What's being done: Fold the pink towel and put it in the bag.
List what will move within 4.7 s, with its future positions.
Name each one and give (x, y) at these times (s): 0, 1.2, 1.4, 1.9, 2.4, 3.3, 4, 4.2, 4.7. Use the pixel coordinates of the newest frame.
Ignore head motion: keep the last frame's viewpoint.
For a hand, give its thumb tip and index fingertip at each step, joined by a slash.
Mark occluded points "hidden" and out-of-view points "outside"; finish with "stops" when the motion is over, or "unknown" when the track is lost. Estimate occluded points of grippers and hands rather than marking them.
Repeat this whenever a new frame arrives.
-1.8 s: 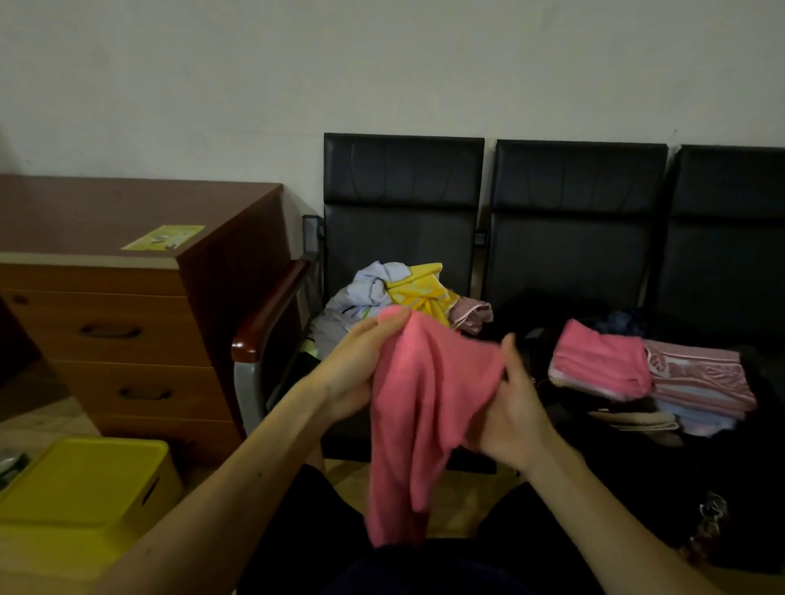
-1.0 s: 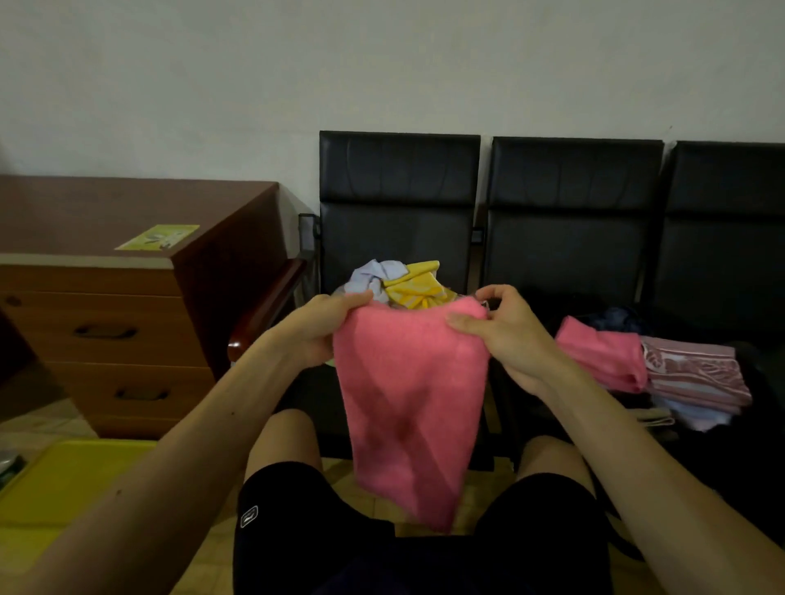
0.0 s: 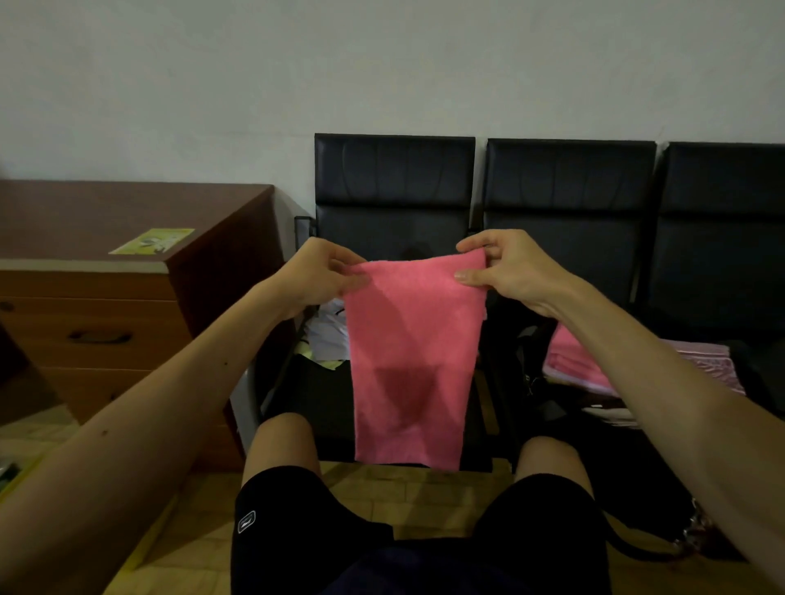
pink towel: (412, 353) (406, 365) (400, 376) (384, 402) (415, 421) (427, 408) (433, 387) (422, 359) (398, 353)
left hand: (365, 280)/(368, 267) (369, 280)/(371, 286) (379, 271)/(383, 277) (366, 240)/(369, 244) (352, 301)/(352, 307) (406, 365)/(426, 377) (387, 324)/(385, 312) (376, 294)/(379, 284) (362, 311)/(354, 275)
right hand: (453, 280)/(455, 251) (465, 302)/(471, 317) (468, 312)/(466, 325) (409, 423)/(396, 412) (446, 357)/(419, 345) (467, 321)/(440, 316) (481, 319)/(483, 306) (453, 338)/(457, 276) (432, 325)/(430, 279)

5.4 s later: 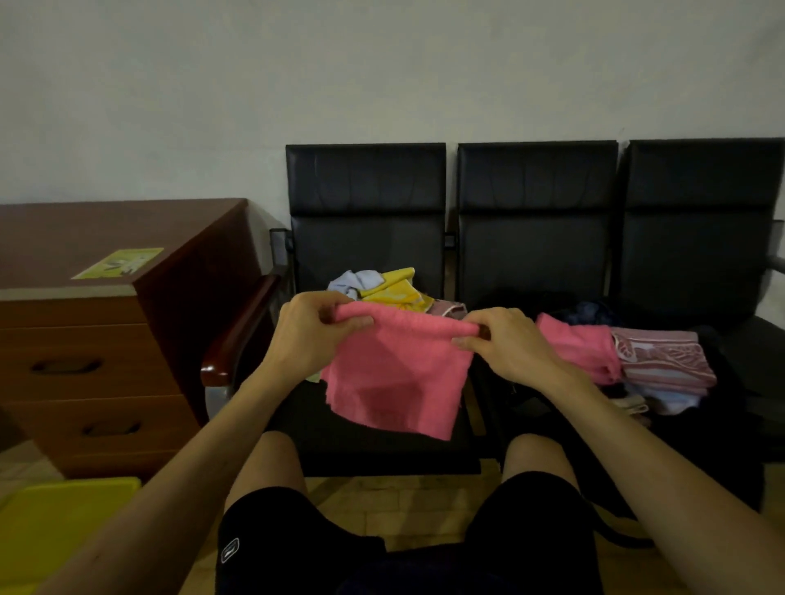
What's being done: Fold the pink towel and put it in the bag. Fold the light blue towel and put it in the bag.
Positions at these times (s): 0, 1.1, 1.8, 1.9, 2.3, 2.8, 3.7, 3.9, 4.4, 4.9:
pink towel: (396, 371) (552, 351) (665, 334) (668, 332) (660, 356) stops
light blue striped towel: (341, 288) (341, 288) (341, 288) (341, 288) (341, 288) (341, 288) (318, 303) (315, 293) (297, 238) (318, 129)
left hand: (369, 315)/(363, 309) (520, 337)/(529, 344) (632, 326)/(624, 316) (636, 329)/(625, 316) (632, 350)/(610, 336) (495, 315)/(495, 312) (344, 364)/(339, 356) (346, 362)/(336, 357) (283, 210)/(288, 216) outside
right hand: (451, 339)/(463, 346) (575, 318)/(560, 318) (680, 319)/(678, 321) (681, 320)/(680, 325) (674, 346)/(689, 352) (517, 347)/(528, 350) (348, 362)/(354, 367) (342, 356)/(342, 355) (300, 182)/(295, 183) outside

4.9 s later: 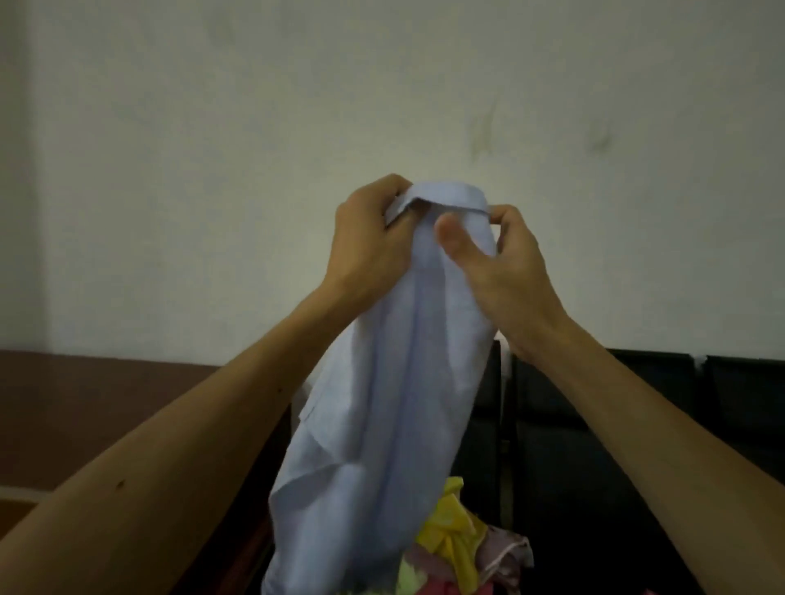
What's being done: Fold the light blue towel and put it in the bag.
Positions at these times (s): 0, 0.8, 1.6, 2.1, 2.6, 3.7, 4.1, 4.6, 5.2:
light blue striped towel: (386, 405) (526, 458) outside outside outside outside outside outside outside
left hand: (409, 204)/(413, 223) (558, 395)/(530, 355) (290, 409)/(318, 444) outside outside outside outside outside (395, 548)/(418, 586)
right hand: (439, 215)/(457, 219) (637, 118)/(741, 174) (699, 526)/(657, 525) outside outside outside outside outside outside/(550, 548)

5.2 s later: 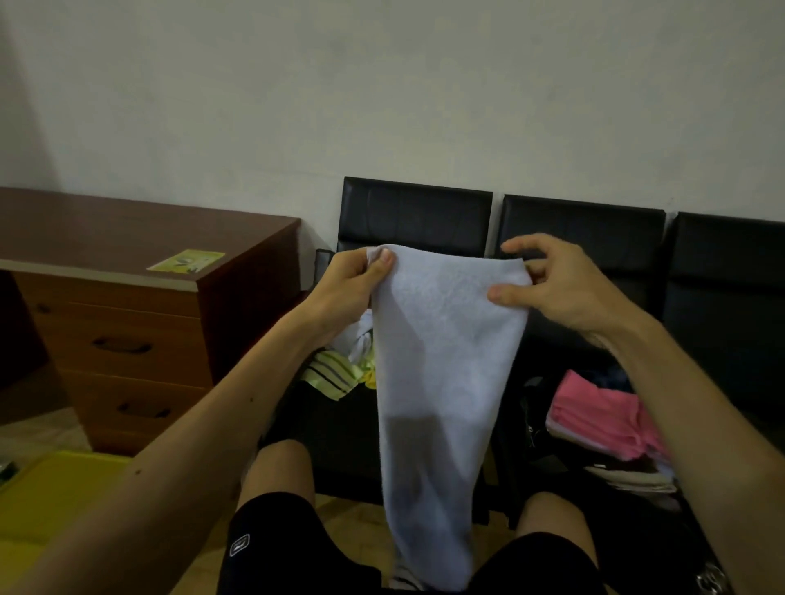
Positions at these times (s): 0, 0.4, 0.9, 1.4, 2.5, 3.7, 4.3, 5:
light blue striped towel: (438, 399) (437, 405) (409, 416) (407, 421) (421, 425) (436, 440) (411, 422) (414, 422)
left hand: (391, 250)/(405, 278) (396, 258)/(410, 281) (422, 290)/(437, 309) (395, 272)/(411, 287) (418, 391)/(434, 404) (410, 382)/(409, 328) (387, 331)/(382, 321) (369, 321)/(371, 302)
right hand: (485, 295)/(494, 257) (508, 276)/(494, 275) (462, 365)/(455, 356) (423, 445)/(415, 436) (521, 321)/(479, 329) (459, 375)/(462, 334) (462, 354)/(461, 321) (477, 351)/(477, 320)

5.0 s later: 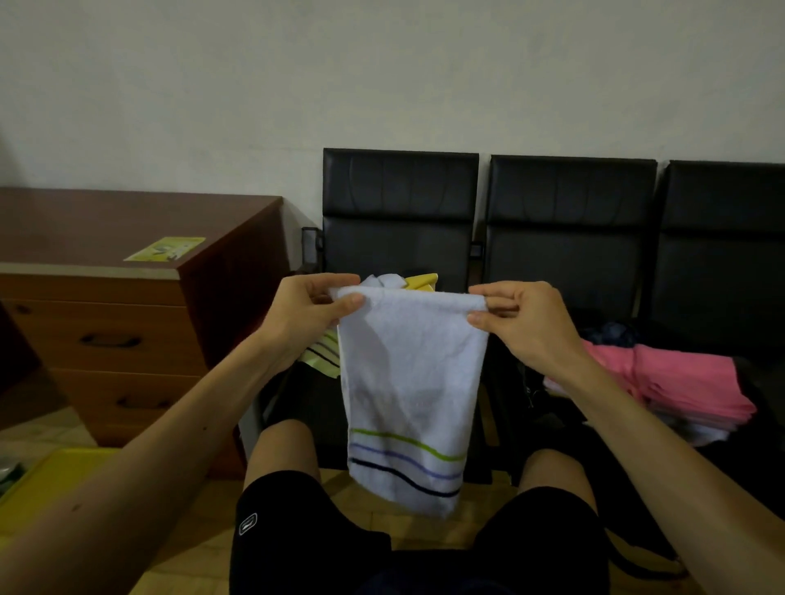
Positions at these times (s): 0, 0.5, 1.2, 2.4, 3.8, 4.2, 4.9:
light blue striped towel: (408, 393) (407, 380) (418, 374) (426, 414) (392, 334) (396, 328) (469, 372)
left hand: (356, 295)/(356, 275) (363, 298)/(364, 288) (387, 272)/(393, 279) (364, 341)/(405, 359) (351, 293)/(353, 283) (364, 280)/(362, 259) (496, 334)/(477, 267)
right hand: (468, 316)/(467, 285) (466, 315)/(470, 305) (487, 314)/(471, 316) (458, 330)/(433, 325) (443, 300)/(449, 265) (456, 306)/(467, 284) (525, 381)/(496, 368)

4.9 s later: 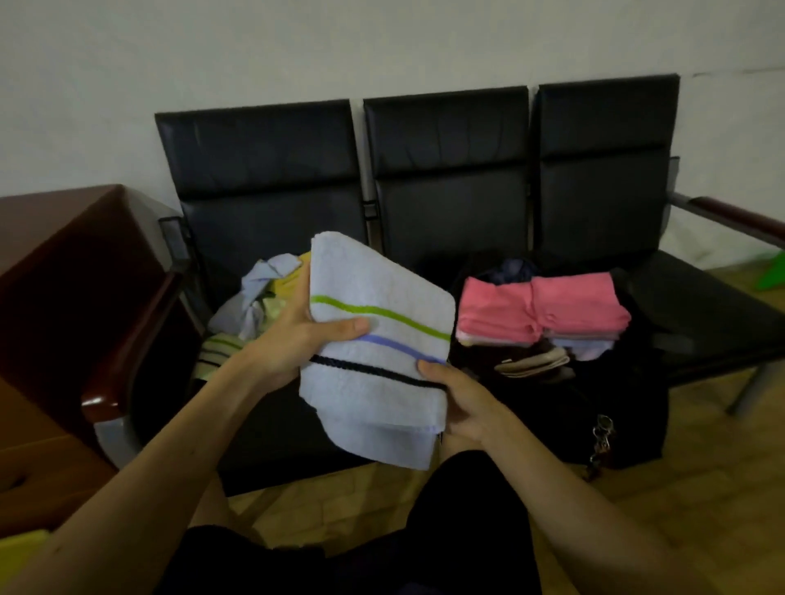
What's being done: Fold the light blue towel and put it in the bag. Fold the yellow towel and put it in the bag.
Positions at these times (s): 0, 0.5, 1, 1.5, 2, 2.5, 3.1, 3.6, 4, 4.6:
light blue striped towel: (378, 350) (460, 346) (501, 265) (501, 300) (496, 285) stops
yellow towel: (290, 282) (290, 282) (290, 282) (290, 282) (290, 282) (312, 274) (296, 229) (268, 172) (264, 144) (277, 170)
left hand: (371, 326)/(338, 248) (449, 334)/(423, 320) (491, 265)/(474, 246) (484, 301)/(468, 281) (342, 300)/(339, 306) (317, 298)/(314, 293) (263, 174)/(265, 179) outside outside (49, 128)/(68, 106)
right hand: (408, 374)/(386, 357) (488, 331)/(486, 339) (524, 264)/(528, 278) (523, 311)/(539, 301) (364, 314)/(368, 311) (337, 283)/(341, 280) (303, 184)/(304, 176) outside outside outside

